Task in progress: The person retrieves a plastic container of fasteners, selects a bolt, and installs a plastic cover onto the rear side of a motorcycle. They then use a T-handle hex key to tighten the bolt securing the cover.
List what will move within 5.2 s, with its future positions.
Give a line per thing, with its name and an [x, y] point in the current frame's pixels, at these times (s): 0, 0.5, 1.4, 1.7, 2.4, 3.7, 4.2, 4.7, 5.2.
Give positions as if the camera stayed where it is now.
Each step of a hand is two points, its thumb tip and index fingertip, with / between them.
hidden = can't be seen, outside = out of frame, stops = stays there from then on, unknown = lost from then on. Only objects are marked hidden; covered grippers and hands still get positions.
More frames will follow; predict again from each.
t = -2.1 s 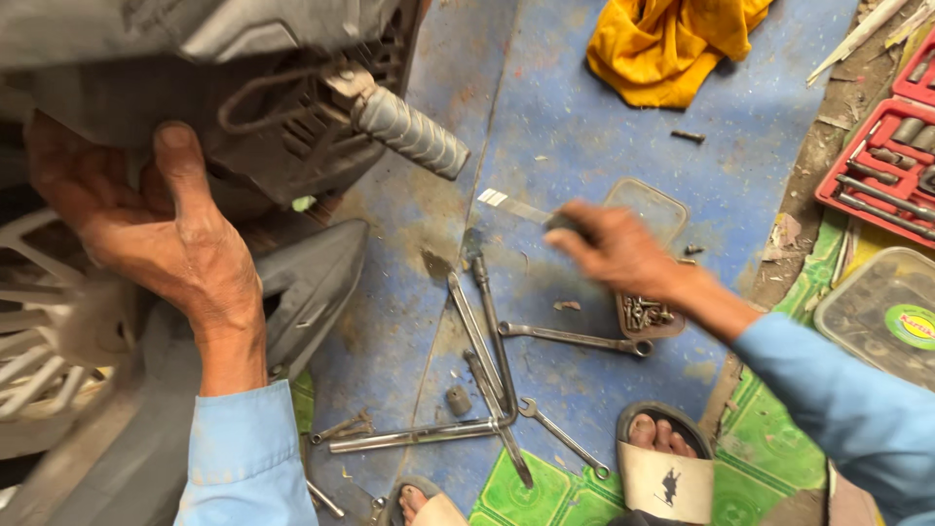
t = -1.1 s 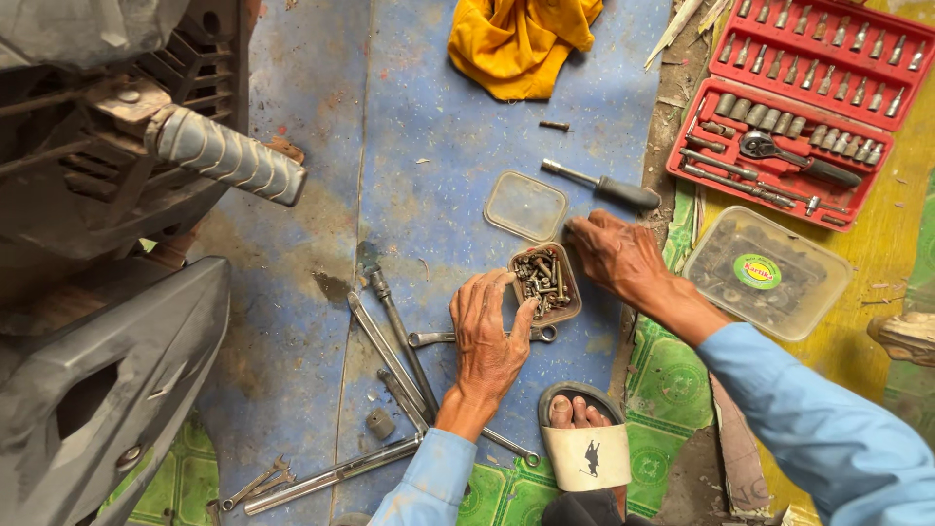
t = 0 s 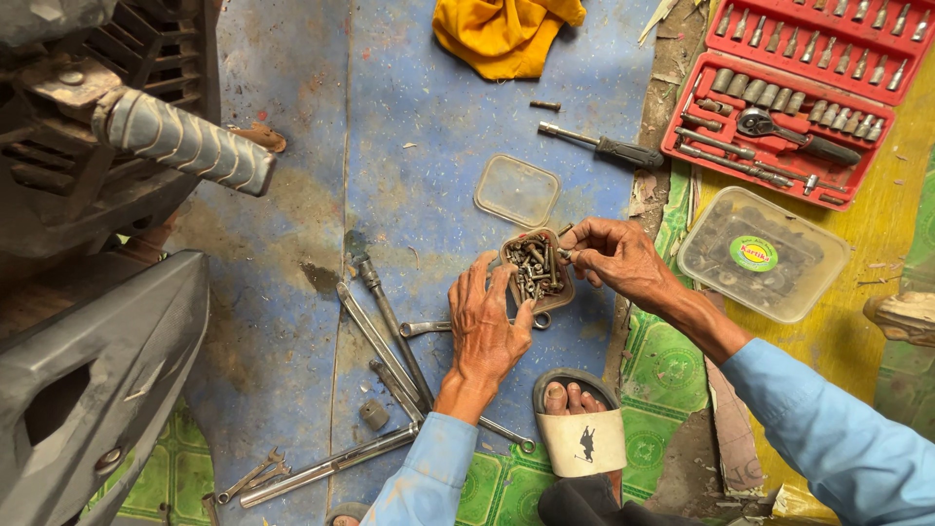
socket driver with black handle: [600, 145] [600, 145] [600, 145] [600, 145] [600, 145] [600, 145] [563, 152] [358, 244] [349, 251]
small metal bolt: [564, 254] [568, 262] [535, 267] [529, 270] [512, 275] [462, 256] [332, 219] [285, 225] [279, 230]
left hand: [530, 305]/[511, 266] [536, 295]/[534, 274] [521, 266]/[524, 258] [516, 273]/[520, 261] [499, 280]/[499, 267] [443, 259]/[453, 252] [318, 229]/[331, 222] [266, 231]/[277, 221] [271, 234]/[278, 224]
right hand: [575, 258]/[564, 251] [579, 262]/[571, 263] [548, 273]/[545, 262] [541, 274]/[535, 263] [520, 284]/[515, 263] [565, 204]/[564, 174] [591, 170]/[589, 151] [433, 249]/[421, 225] [418, 251]/[409, 231]

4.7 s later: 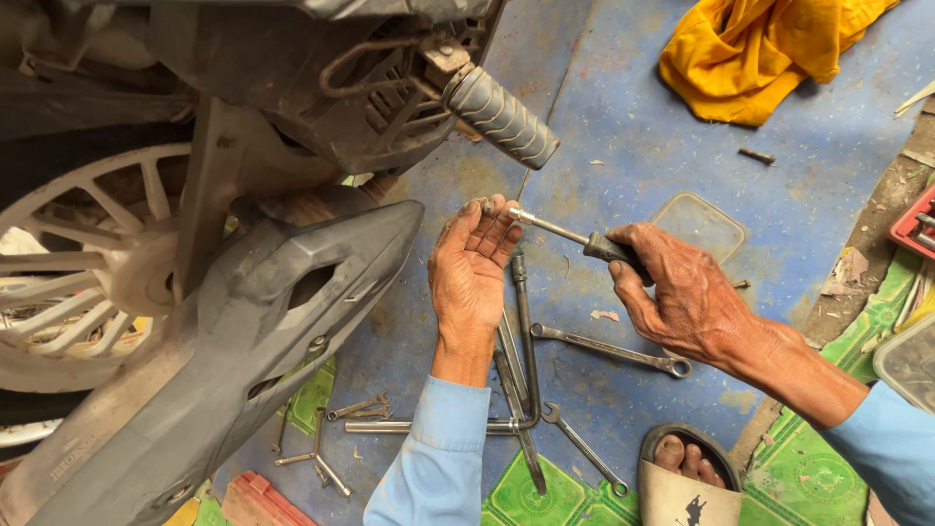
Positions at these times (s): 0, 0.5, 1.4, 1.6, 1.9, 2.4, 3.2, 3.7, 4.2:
socket driver with black handle: [592, 243] [570, 246] [517, 228] [500, 219] [484, 210] [474, 207] [463, 203] [445, 198] [453, 187]
small metal bolt: [489, 209] [483, 212] [440, 188] [423, 182] [408, 171] hidden hidden hidden hidden
left hand: [471, 210]/[480, 204] [473, 214]/[480, 206] [431, 208]/[453, 187] [462, 238]/[453, 225] [355, 204]/[336, 183] [361, 193]/[347, 163] [358, 190]/[363, 163] [336, 175]/[348, 148] [341, 135]/[339, 125]
right hand: [615, 268]/[609, 243] [594, 266]/[589, 246] [536, 249]/[532, 228] [521, 240]/[517, 219] [503, 228]/[501, 211] [495, 224]/[494, 207] [483, 216]/[485, 204] [457, 213]/[468, 191] [462, 174]/[475, 208]

